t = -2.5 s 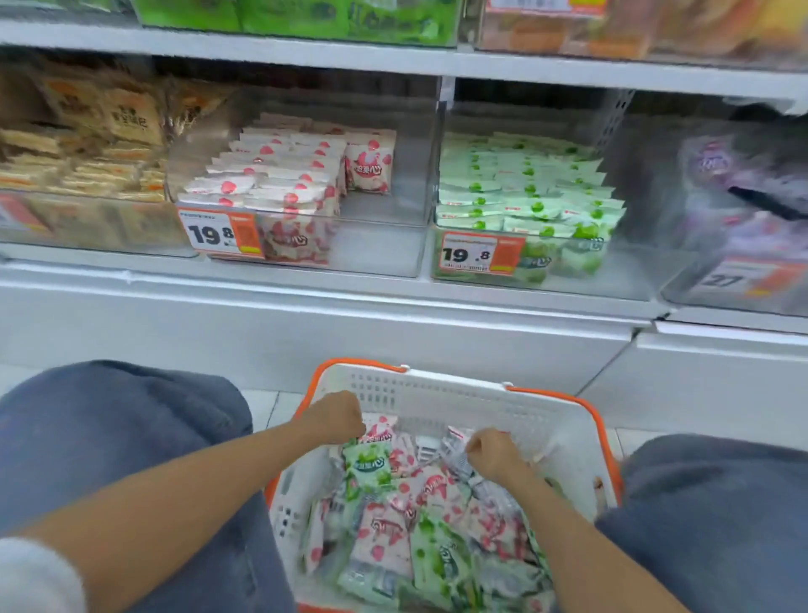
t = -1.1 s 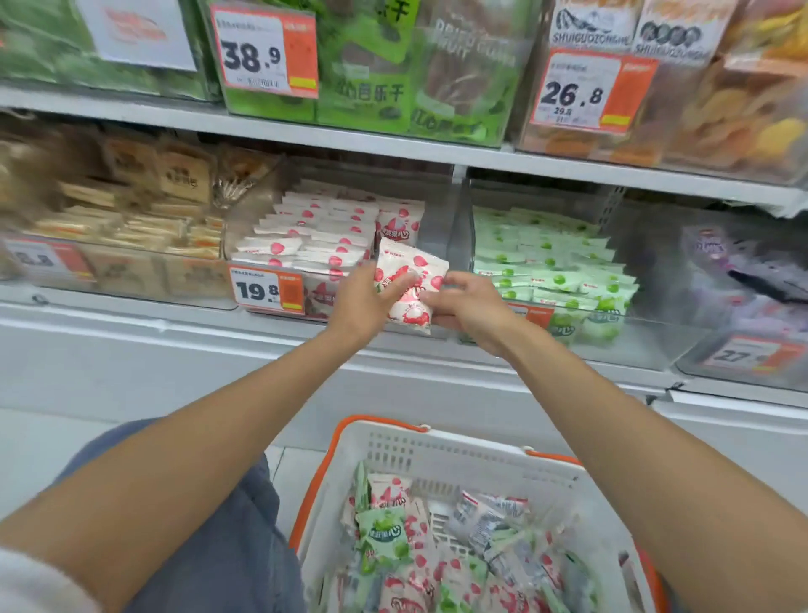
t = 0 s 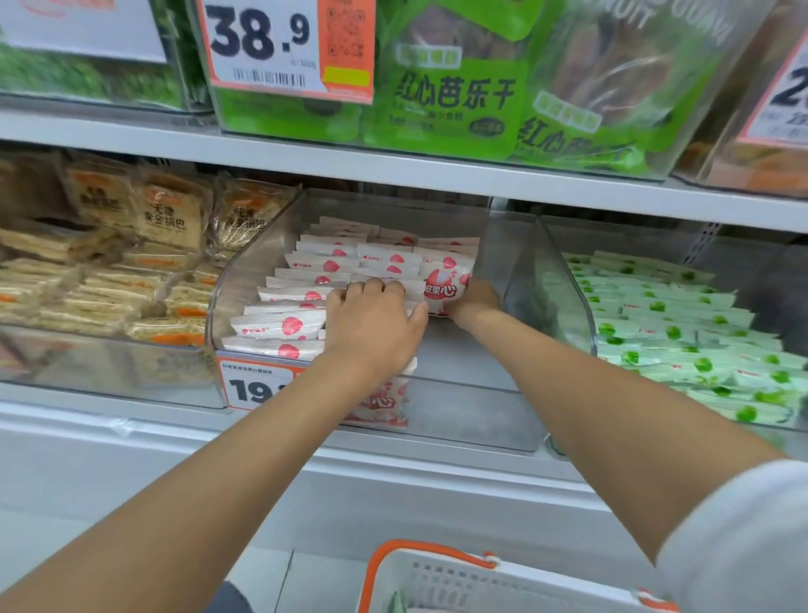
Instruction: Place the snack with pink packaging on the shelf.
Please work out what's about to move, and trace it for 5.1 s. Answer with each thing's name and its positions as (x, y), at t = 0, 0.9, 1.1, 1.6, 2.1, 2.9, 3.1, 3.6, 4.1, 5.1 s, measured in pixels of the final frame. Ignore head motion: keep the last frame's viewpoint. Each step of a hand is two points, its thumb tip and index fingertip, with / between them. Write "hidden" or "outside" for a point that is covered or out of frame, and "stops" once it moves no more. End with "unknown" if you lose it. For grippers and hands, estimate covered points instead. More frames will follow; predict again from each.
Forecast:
pink snack packet: hidden hidden hidden outside outside (527, 426) (497, 335) (448, 289) (445, 288) (468, 303)
left hand: (419, 301)/(394, 290) (460, 340)/(450, 353) (473, 542)/(458, 568) outside outside (522, 400)/(500, 421) (500, 302)/(463, 331) (424, 301)/(400, 297) (420, 300)/(400, 296) (452, 411)/(445, 424)
right hand: (445, 301)/(452, 291) (499, 338)/(482, 322) (545, 533)/(524, 521) outside outside (542, 468)/(527, 428) (502, 378)/(500, 355) (459, 296)/(455, 291) (445, 301)/(454, 283) (523, 400)/(506, 394)

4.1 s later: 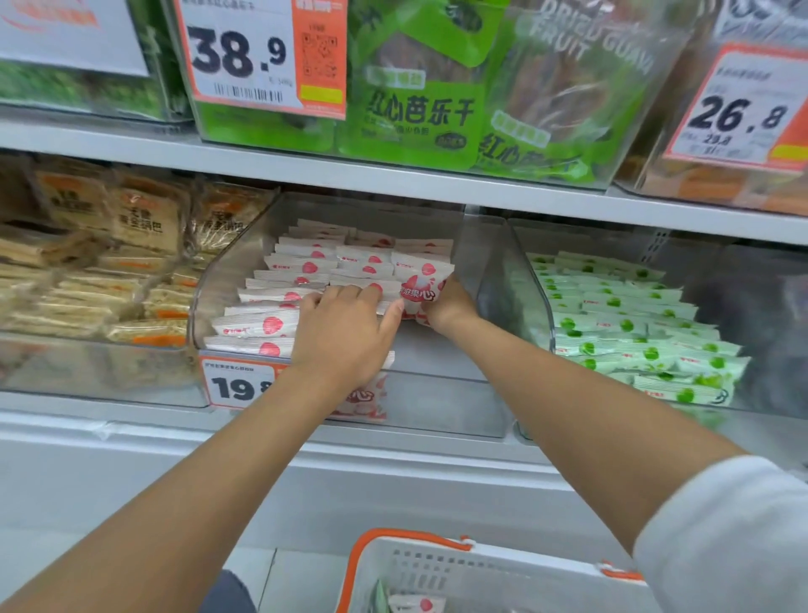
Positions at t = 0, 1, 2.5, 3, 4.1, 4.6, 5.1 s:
pink snack packet: (420, 288) (440, 301) (440, 301) hidden hidden hidden hidden
pink snack packet: hidden hidden (512, 465) (436, 281) (420, 298) stops
left hand: (395, 300)/(377, 296) (425, 402)/(419, 414) (485, 409)/(476, 474) (392, 290)/(363, 316) (378, 302)/(365, 314) (422, 455)/(417, 471) outside
right hand: (421, 301)/(429, 283) (490, 390)/(475, 385) (525, 435)/(530, 438) (451, 299)/(450, 288) (434, 305)/(442, 298) (496, 438)/(481, 435) outside

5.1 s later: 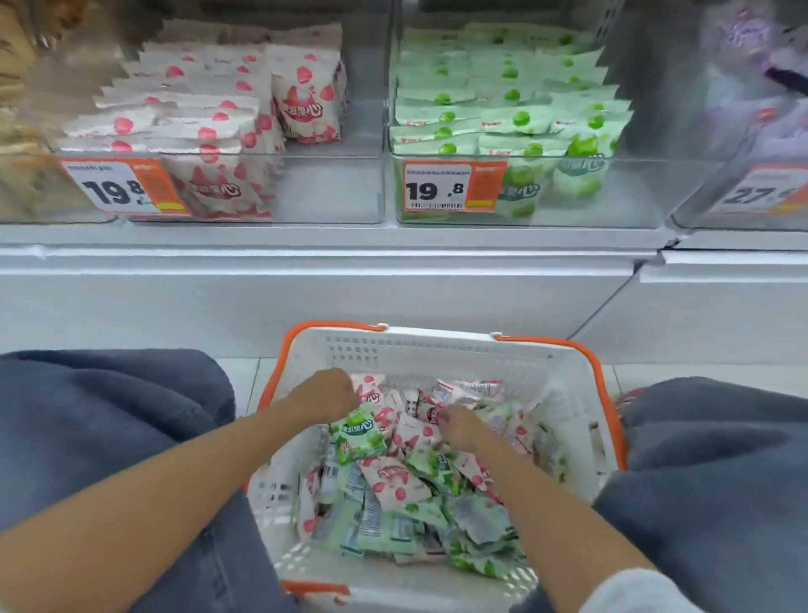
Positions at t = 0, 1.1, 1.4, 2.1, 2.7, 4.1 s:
pink snack packet: (394, 482) (250, 52) (293, 109) (307, 115) (292, 109) (292, 109)
pink snack packet: (432, 409) (432, 409) (432, 409) (432, 409) (432, 409) (351, 236)
left hand: (350, 397)/(340, 410) (228, 97)/(221, 107) (218, 117)/(214, 131) (213, 117)/(216, 132) (251, 149)/(249, 156) (352, 235)/(326, 254)
right hand: (444, 434)/(443, 430) (302, 26)/(299, 41) (318, 91)/(326, 88) (319, 141)/(315, 119) (318, 98)/(304, 98) (366, 196)/(368, 170)

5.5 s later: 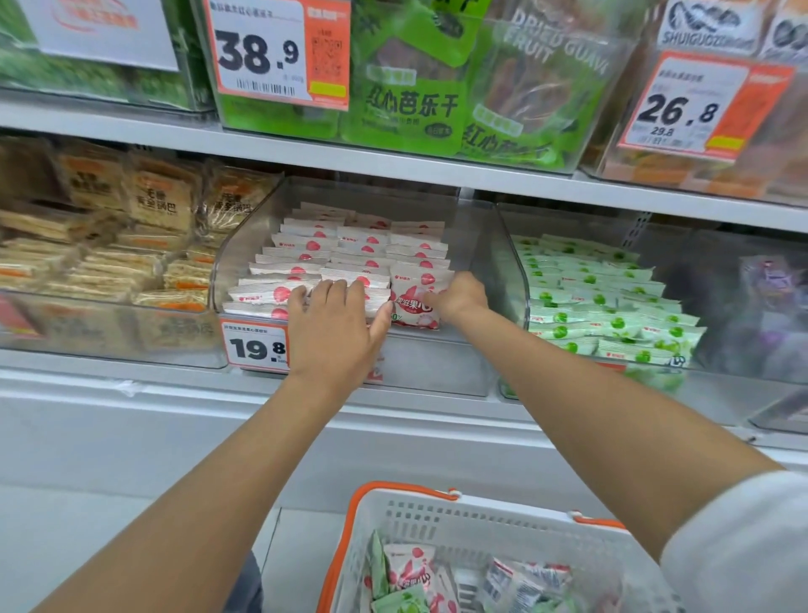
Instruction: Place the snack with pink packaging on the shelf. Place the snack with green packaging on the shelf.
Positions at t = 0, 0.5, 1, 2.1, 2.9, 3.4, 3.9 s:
green snack packet: (401, 603) (401, 603) (401, 603) (401, 603) (523, 479) (749, 317) (660, 373)
left hand: (385, 302)/(357, 293) (385, 302)/(357, 293) (384, 300)/(356, 290) (406, 583)/(401, 612) (550, 473)/(522, 497) (686, 346)/(627, 320) (660, 356)/(601, 328)
right hand: (416, 291)/(435, 291) (426, 297)/(433, 290) (417, 322)/(414, 309) outside (555, 517)/(537, 492) (766, 337)/(783, 328) (689, 379)/(709, 371)

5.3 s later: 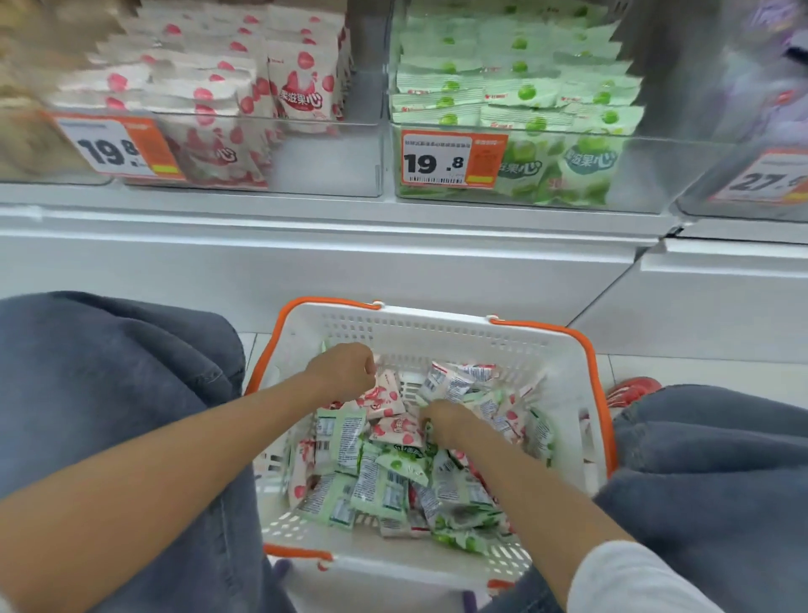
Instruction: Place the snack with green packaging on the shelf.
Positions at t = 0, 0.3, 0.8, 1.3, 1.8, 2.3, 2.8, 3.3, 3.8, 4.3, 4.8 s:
green snack packet: hidden (417, 367) (455, 314) (533, 213) (646, 82) (618, 125) (599, 152) (597, 161) stops
green snack packet: (403, 464) (403, 464) (403, 464) (403, 464) (403, 464) (403, 464) (403, 464) (403, 464) (403, 464) (414, 405) (427, 337)
left hand: (366, 377)/(363, 385) (400, 374)/(389, 344) (453, 289)/(432, 286) (483, 146)/(467, 198) (558, 72)/(560, 83) (571, 90)/(563, 103) (579, 93)/(565, 108) (580, 88)/(569, 109) (371, 363)/(360, 372) (350, 408)/(338, 421) (421, 364)/(427, 341)
right hand: (436, 437)/(424, 427) (422, 340)/(438, 364) (464, 304)/(461, 296) (526, 223)/(516, 212) (637, 105)/(646, 81) (635, 117)/(672, 113) (610, 134)/(645, 134) (621, 102)/(603, 102) (469, 401)/(463, 408) (422, 467)/(422, 473) (443, 307)/(444, 294)

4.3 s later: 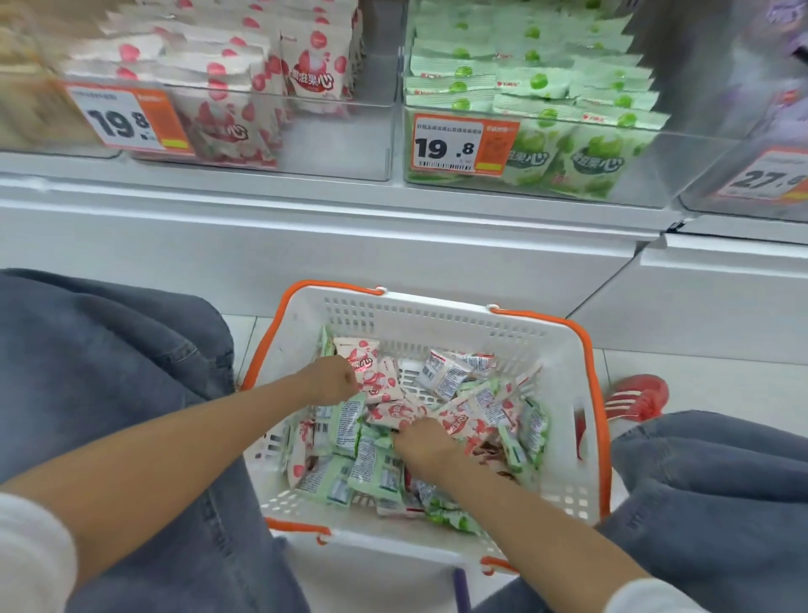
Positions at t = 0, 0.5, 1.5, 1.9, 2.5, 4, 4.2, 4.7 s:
green snack packet: (414, 391) (430, 324) (650, 88) (617, 127) (601, 140) (595, 151) stops
left hand: (350, 391)/(338, 403) (423, 349)/(429, 327) (584, 103)/(585, 113) (580, 97)/(580, 106) (589, 87)/(585, 96) (612, 120)/(599, 51) (612, 121)/(599, 40) (623, 110)/(591, 47)
right hand: (419, 450)/(419, 456) (447, 292)/(448, 281) (658, 78)/(659, 76) (624, 111)/(616, 114) (594, 129)/(628, 118) (651, 54)/(637, 88) (601, 53)/(566, 93) (625, 43)/(583, 115)

